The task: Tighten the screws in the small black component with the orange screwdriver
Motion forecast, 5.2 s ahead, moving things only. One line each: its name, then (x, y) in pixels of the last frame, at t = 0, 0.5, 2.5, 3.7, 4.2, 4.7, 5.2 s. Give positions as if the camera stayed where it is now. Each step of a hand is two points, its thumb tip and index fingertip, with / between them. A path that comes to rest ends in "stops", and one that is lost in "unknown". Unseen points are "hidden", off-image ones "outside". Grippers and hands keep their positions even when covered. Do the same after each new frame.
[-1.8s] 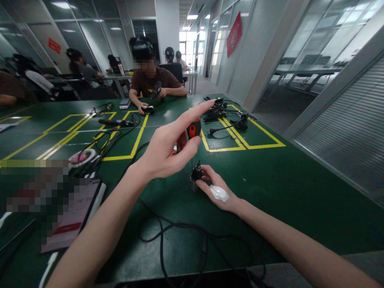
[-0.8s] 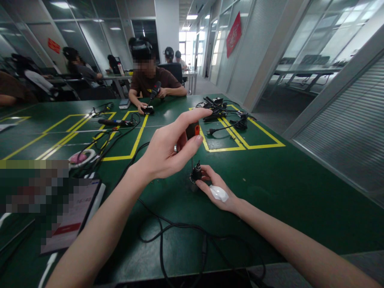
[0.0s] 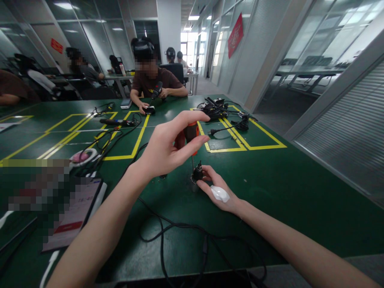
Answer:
orange and black screwdriver: (191, 137) (192, 137) (196, 142) (188, 141) (190, 143) stops
left hand: (207, 140)/(208, 121) (206, 142)/(211, 117) (198, 147)/(213, 119) (197, 143)/(200, 117) (197, 143)/(202, 118) (198, 143)/(204, 118) (202, 144)/(206, 120)

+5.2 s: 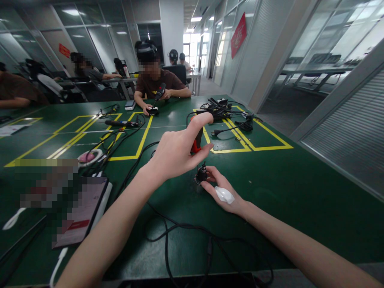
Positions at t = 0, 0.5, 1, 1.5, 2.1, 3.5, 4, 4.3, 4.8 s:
left hand: (206, 145)/(210, 121) (203, 143)/(214, 120) (203, 144)/(207, 121) (201, 143)/(210, 117) (202, 142)/(210, 119) (202, 158)/(209, 123) stops

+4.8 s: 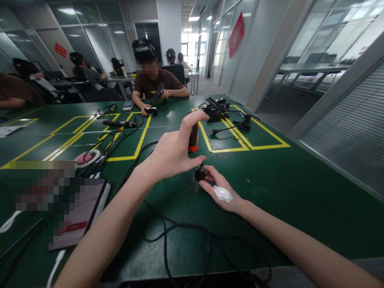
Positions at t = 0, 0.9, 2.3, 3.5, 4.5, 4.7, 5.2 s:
orange and black screwdriver: (193, 145) (194, 145) (197, 141) (193, 134) (197, 132) stops
left hand: (200, 157)/(204, 119) (196, 153)/(207, 119) (198, 134)/(206, 119) (200, 138)/(208, 113) (203, 140)/(205, 104) stops

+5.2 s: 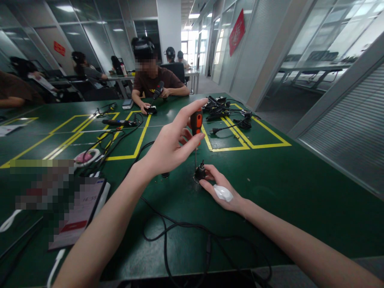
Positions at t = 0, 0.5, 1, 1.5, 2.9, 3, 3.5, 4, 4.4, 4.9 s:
orange and black screwdriver: (196, 130) (198, 132) (197, 132) (196, 135) (191, 133) (191, 133) (194, 136) (197, 137) (201, 137) (203, 140)
left hand: (203, 138)/(204, 102) (205, 139)/(207, 104) (205, 137)/(204, 105) (203, 148)/(203, 100) (195, 142)/(200, 140) (196, 142)/(200, 139) (196, 151)/(201, 145) (196, 153)/(202, 149) (196, 154)/(211, 147) (207, 158)/(219, 110)

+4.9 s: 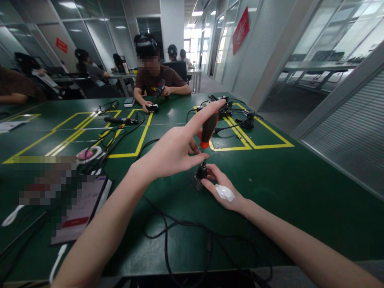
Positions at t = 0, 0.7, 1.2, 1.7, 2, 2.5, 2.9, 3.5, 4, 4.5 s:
orange and black screwdriver: (206, 139) (200, 131) (198, 132) (193, 136) (200, 138) (197, 137) (198, 138) (199, 137) (199, 137) (200, 134)
left hand: (209, 157)/(224, 108) (211, 132)/(211, 112) (207, 133)/(212, 109) (205, 134)/(201, 124) (211, 139)/(213, 113) (207, 134)/(214, 108) (207, 135)/(215, 113) (208, 138)/(208, 111) (209, 138)/(210, 104) (205, 138)/(208, 108)

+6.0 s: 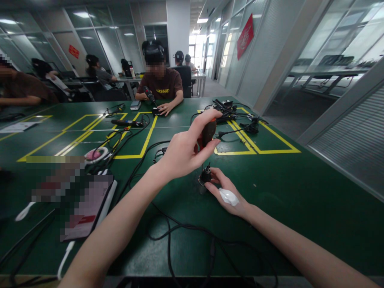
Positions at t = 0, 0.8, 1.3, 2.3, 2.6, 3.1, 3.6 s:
left hand: (214, 143)/(219, 117) (211, 142)/(221, 117) (214, 144)/(224, 118) (214, 144)/(224, 115) (215, 144)/(222, 106) (213, 145)/(216, 120) (212, 143)/(220, 119)

